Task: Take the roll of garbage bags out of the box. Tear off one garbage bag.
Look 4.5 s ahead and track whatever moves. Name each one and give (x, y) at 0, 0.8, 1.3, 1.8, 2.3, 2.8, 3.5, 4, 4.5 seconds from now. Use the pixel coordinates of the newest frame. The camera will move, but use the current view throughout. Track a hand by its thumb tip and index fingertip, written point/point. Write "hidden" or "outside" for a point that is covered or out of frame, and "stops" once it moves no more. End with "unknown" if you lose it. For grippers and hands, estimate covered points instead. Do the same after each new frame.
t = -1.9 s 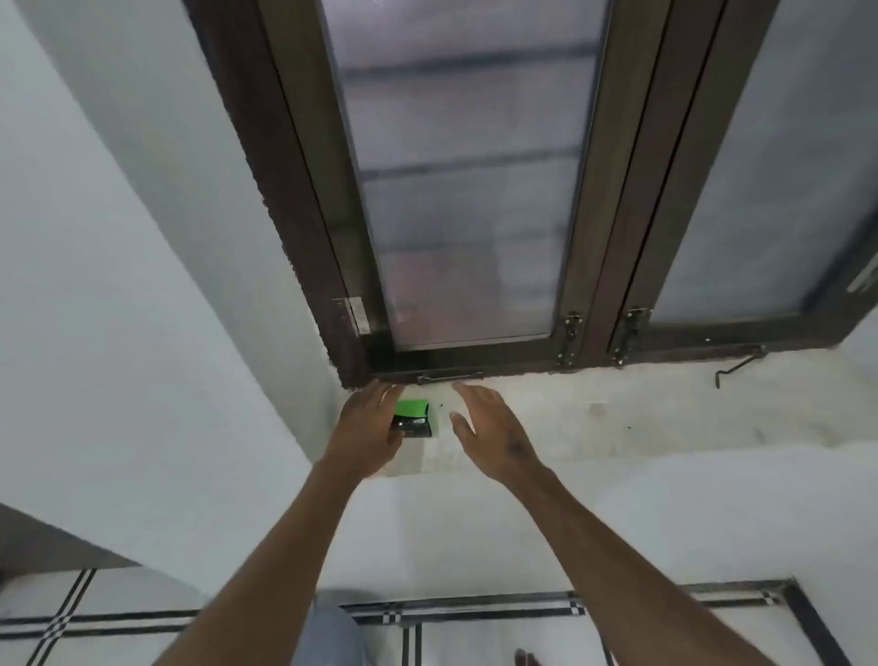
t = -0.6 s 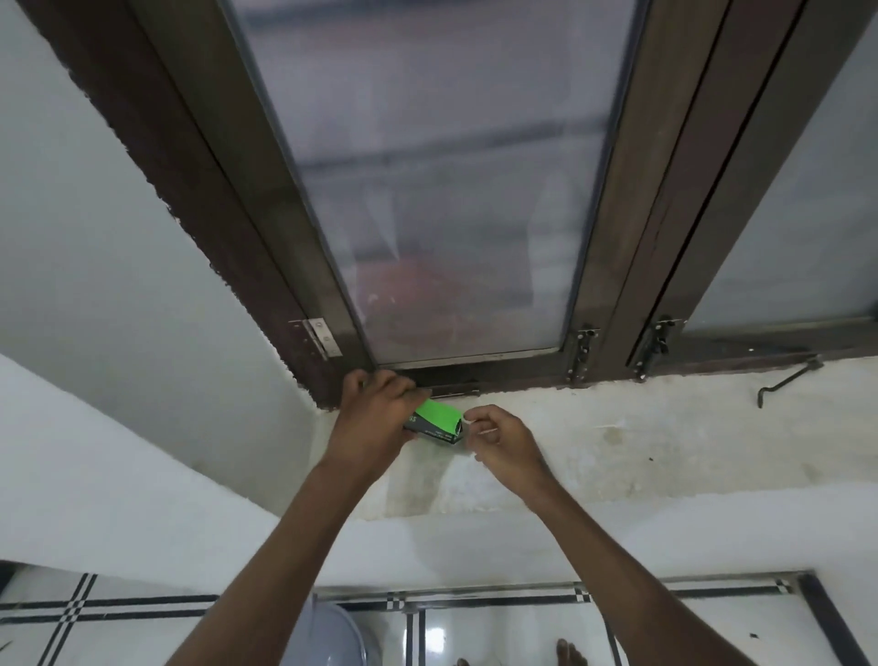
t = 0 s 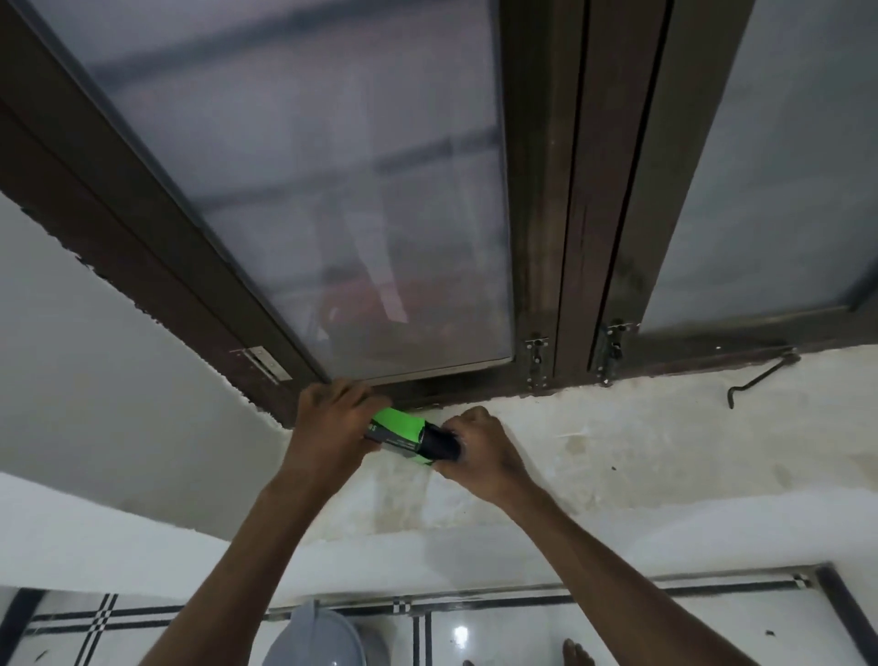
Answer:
green and black garbage bag box: (384, 427) (354, 466) stops
roll of black garbage bags: (439, 442) (482, 430) (514, 446) (482, 447) (477, 454) (516, 456) (497, 448) (509, 455) (513, 460)
black garbage bag: hidden hidden hidden (556, 434) (620, 429) (688, 440) (669, 437) (709, 413) (704, 421)
left hand: (371, 457)/(382, 408) (468, 422)/(484, 430) (516, 431)/(521, 423) (502, 424)/(506, 432) (504, 431)/(492, 432) (544, 436)/(542, 433) (522, 430)/(522, 439) (530, 435)/(533, 437) (530, 442)/(539, 442)
right hand: (437, 468)/(440, 435) (496, 468)/(512, 442) (523, 429)/(526, 433) (610, 401)/(610, 415) (767, 385)/(769, 383) (548, 429)/(543, 408) (630, 400)/(638, 403) (570, 412)/(564, 384) (537, 422)/(528, 413)

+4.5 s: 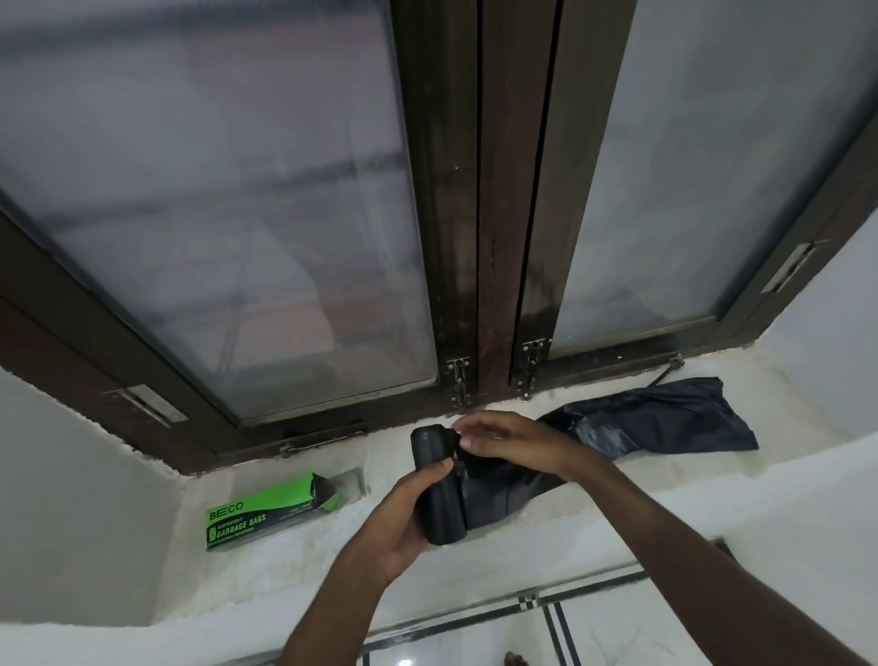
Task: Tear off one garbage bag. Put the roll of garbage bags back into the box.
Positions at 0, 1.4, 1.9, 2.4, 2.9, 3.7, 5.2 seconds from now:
roll of black garbage bags: (439, 485) (440, 490) (425, 482) (423, 481) (407, 478) (406, 482) (360, 468)
black garbage bag: (610, 430) (623, 445) (620, 449) (621, 451) (624, 447) (598, 450) (598, 450)
left hand: (455, 464)/(465, 463) (465, 468)/(464, 457) (444, 449)/(438, 449) (442, 444)/(436, 448) (427, 445)/(418, 448) (405, 444)/(420, 448) (319, 458)/(328, 456)
right hand: (461, 443)/(453, 434) (477, 448)/(476, 448) (477, 432)/(476, 436) (476, 470)/(473, 463) (506, 463)/(500, 457) (458, 427)/(461, 412) (387, 464)/(391, 454)

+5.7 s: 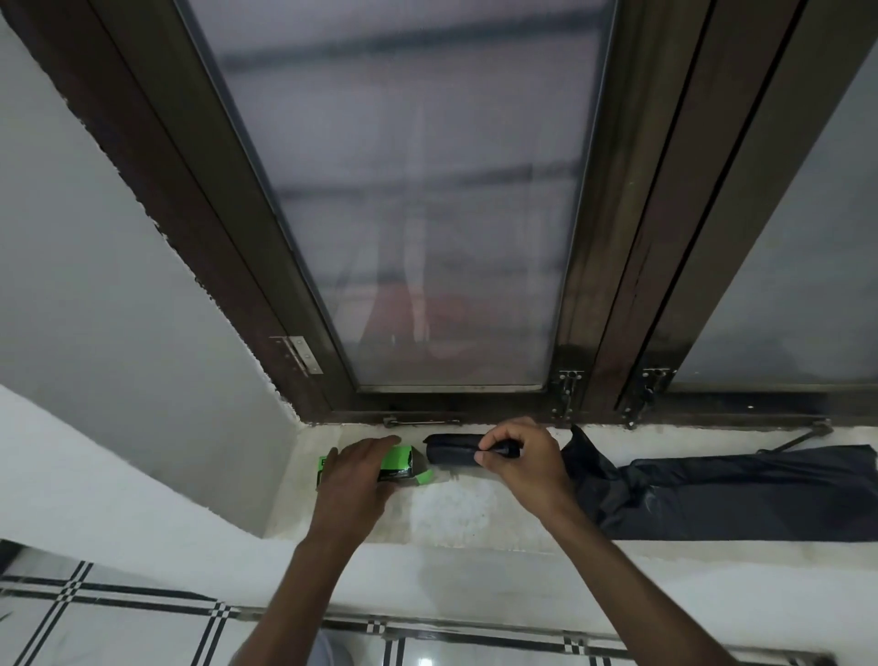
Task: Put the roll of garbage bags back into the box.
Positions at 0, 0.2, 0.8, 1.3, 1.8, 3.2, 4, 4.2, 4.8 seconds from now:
green and black garbage bag box: (368, 466) (366, 469) (364, 469) (399, 472) (392, 473) (396, 469) (400, 475) (401, 474) (367, 465)
roll of black garbage bags: (469, 449) (471, 452) (463, 465) (461, 466) hidden hidden hidden hidden hidden
left hand: (394, 495)/(396, 446) (376, 491)/(414, 455) (385, 494)/(417, 439) (426, 497)/(443, 444) (418, 487)/(430, 436) (419, 485)/(427, 441) (432, 493)/(438, 447) (432, 492)/(438, 445) (399, 486)/(409, 437)
right hand: (476, 458)/(482, 449) (478, 462)/(483, 455) (473, 474)/(477, 469) (456, 473)/(457, 458) (461, 494)/(450, 455) (442, 467)/(455, 450) (445, 467)/(448, 454) (447, 480)/(446, 460) (443, 476)/(428, 441)

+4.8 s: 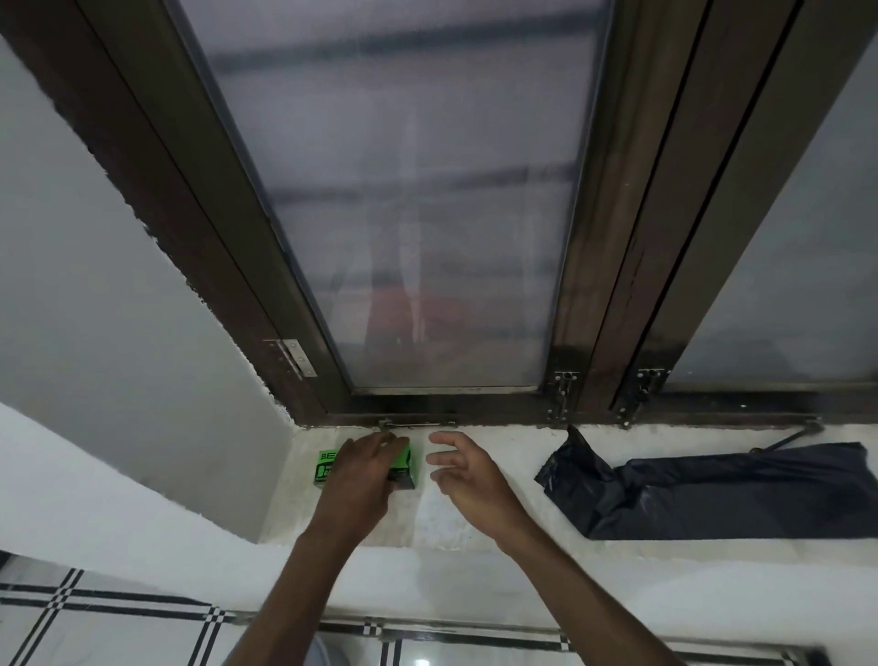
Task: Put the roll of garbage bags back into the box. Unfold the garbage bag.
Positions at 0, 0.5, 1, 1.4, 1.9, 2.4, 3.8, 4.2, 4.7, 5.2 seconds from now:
black garbage bag: (713, 494) (713, 494) (691, 490) (700, 587) outside outside outside outside outside outside
left hand: (396, 488)/(406, 440) (659, 491)/(679, 492) (778, 534)/(793, 537) outside outside outside outside outside outside outside
right hand: (441, 478)/(426, 444) (806, 465)/(797, 455) (858, 498)/(869, 500) outside outside outside outside outside outside outside

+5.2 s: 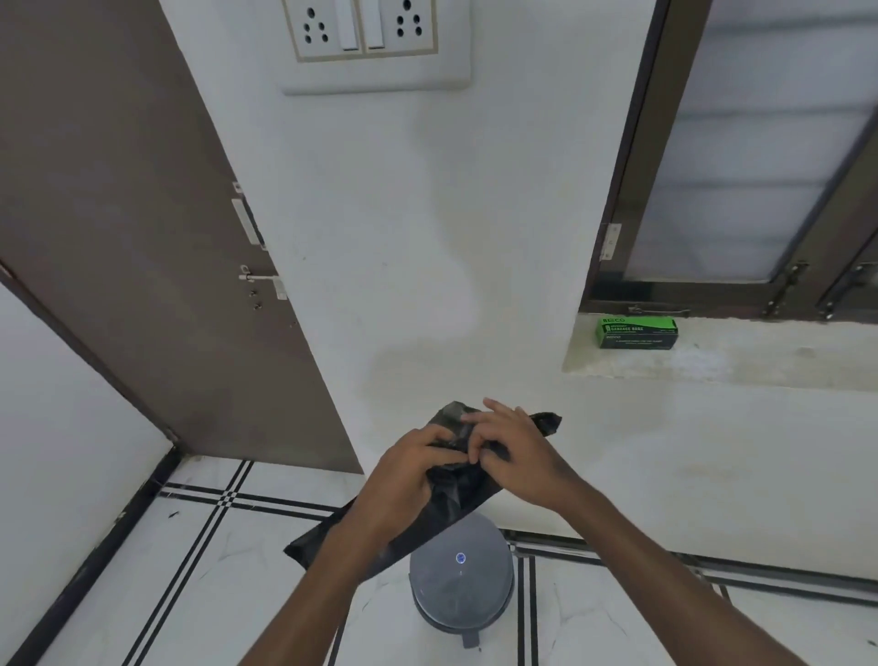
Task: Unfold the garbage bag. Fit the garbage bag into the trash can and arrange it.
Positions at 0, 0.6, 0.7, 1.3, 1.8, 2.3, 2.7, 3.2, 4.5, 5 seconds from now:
black garbage bag: (442, 492) (418, 486) (421, 481) (454, 460) (451, 446) (440, 455) (434, 457) (445, 444) (393, 503) (379, 508)
left hand: (422, 467)/(470, 449) (367, 478)/(415, 445) (383, 488)/(408, 454) (389, 448)/(353, 491) (344, 444)/(349, 440) (330, 469)/(336, 456) (342, 471)/(334, 457) (356, 451)/(340, 446) (267, 564)/(275, 543) (241, 565)/(268, 544)
right hand: (486, 455)/(471, 463) (453, 429)/(446, 432) (451, 432)/(444, 425) (531, 452)/(519, 444) (546, 433)/(560, 443) (560, 477)/(548, 457) (562, 470)/(552, 471) (557, 447)/(558, 431) (514, 551)/(508, 515) (499, 535)/(493, 521)

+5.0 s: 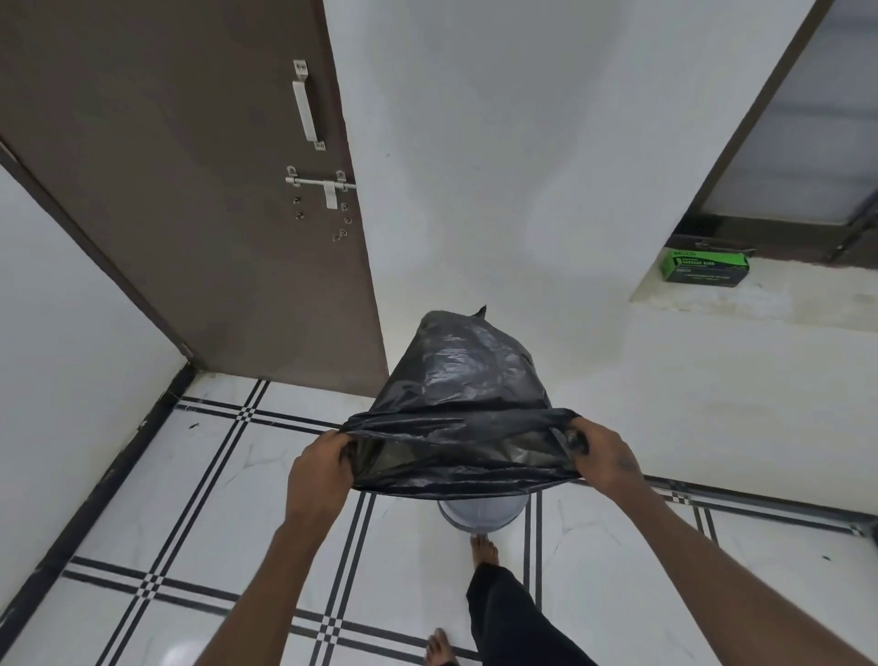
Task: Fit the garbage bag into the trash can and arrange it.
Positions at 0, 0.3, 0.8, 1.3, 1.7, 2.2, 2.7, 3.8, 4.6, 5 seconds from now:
black garbage bag: (461, 416) (453, 417) (453, 427) (468, 422) (487, 397) (498, 466) (503, 486) (486, 518) (486, 478) (483, 468)
left hand: (334, 458)/(356, 442) (340, 451)/(363, 422) (361, 430)/(373, 410) (377, 419)/(390, 404) (386, 423)/(397, 394) (409, 490)/(425, 485) (427, 488)/(440, 488) (445, 506)/(451, 506) (439, 467)/(445, 461) (431, 466)/(436, 448)
right hand: (574, 446)/(566, 434) (560, 445)/(553, 416) (545, 437)/(545, 396) (551, 432)/(554, 393) (565, 435)/(575, 385) (595, 500)/(579, 487) (587, 505)/(574, 491) (541, 545)/(531, 531) (532, 484)/(526, 463) (534, 471)/(531, 453)

